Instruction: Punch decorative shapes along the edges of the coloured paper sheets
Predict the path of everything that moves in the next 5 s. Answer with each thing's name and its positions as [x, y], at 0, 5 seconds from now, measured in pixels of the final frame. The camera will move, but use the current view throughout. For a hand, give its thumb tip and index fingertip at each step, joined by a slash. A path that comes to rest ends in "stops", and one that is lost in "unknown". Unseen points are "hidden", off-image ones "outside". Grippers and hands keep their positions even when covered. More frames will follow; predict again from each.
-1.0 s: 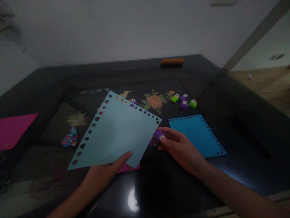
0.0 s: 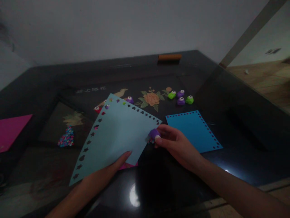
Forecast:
right hand: [155, 141]/[155, 129] [154, 135]/[155, 130]

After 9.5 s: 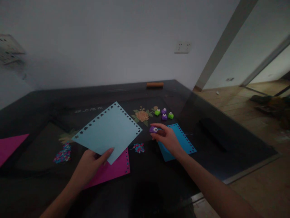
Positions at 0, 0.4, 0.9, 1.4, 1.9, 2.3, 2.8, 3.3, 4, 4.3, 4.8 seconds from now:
light blue punched paper sheet: [110, 131] [115, 134] [118, 136] [120, 138] [122, 137] [132, 138] [150, 142] [150, 143] [165, 135] [176, 133] [175, 139]
purple craft punch: [154, 130] [156, 117] [152, 110] [155, 111] stops
left hand: [114, 148]/[111, 153] [116, 149]/[115, 152] [117, 149]/[117, 152] [120, 151]/[115, 158] [119, 151]/[116, 156] [127, 153]/[121, 162] [141, 152]/[137, 160] [143, 155]/[137, 165] [148, 162]/[144, 172] [161, 160]/[160, 160] [159, 159]/[164, 148]
right hand: [150, 135]/[150, 126] [154, 119]/[154, 115] [150, 112]/[151, 107] [155, 113]/[155, 109] [158, 111]/[158, 107] [165, 134]/[163, 135] [164, 136]/[165, 135] [164, 135]/[166, 134] [177, 128]/[178, 125] [186, 128]/[187, 124] [183, 132]/[183, 127]

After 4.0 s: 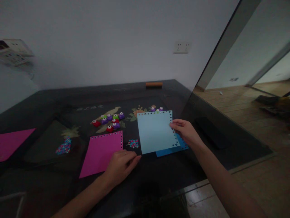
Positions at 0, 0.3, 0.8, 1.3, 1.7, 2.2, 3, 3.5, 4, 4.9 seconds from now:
light blue punched paper sheet: [157, 131] [169, 130] [168, 136] stops
left hand: [140, 156]/[136, 165] [152, 155]/[152, 155] [152, 155]/[157, 144] [153, 155]/[157, 144] [153, 155]/[157, 145] [153, 155]/[156, 144] [153, 155]/[156, 144] [149, 154]/[156, 148] [93, 136]/[96, 134] [104, 148]/[103, 134]
right hand: [169, 125]/[171, 123] [179, 126]/[180, 122] [177, 130]/[178, 125] [176, 130]/[177, 125] [176, 130]/[177, 125] [176, 130]/[176, 125] [178, 130]/[178, 126] [178, 129]/[178, 126] [178, 124]/[178, 123] [119, 141]/[119, 131]

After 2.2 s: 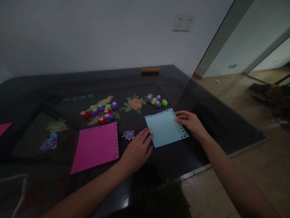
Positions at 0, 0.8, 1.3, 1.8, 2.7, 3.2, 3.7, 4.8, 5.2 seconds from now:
magenta punched paper sheet: [97, 146] [97, 146] [97, 146] [97, 146] [97, 146] [97, 145] [97, 145] [90, 146] [90, 137]
left hand: [151, 146]/[154, 135] [150, 146]/[154, 135] [146, 147]/[153, 140] [82, 129]/[86, 126] [97, 141]/[95, 126] [97, 141]/[94, 127] [97, 141]/[94, 128] [83, 131]/[79, 122] [78, 130]/[81, 124]
right hand: [174, 120]/[175, 115] [177, 119]/[176, 116] [177, 119]/[176, 116] [177, 113]/[177, 113] [113, 132]/[113, 123] [112, 133]/[112, 124] [112, 132]/[111, 123] [106, 131]/[106, 126] [108, 123]/[109, 123]

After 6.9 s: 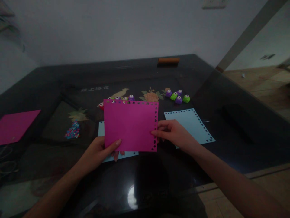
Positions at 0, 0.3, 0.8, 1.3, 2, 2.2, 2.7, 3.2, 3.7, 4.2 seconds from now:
right hand: [151, 132]/[154, 135] [150, 134]/[154, 137] [154, 119]/[156, 134] [148, 137]/[148, 138] [147, 138]/[146, 137] [147, 138]/[147, 138] [150, 126]/[157, 138] [154, 122]/[156, 134] [152, 133]/[154, 134] [149, 137]/[151, 137]

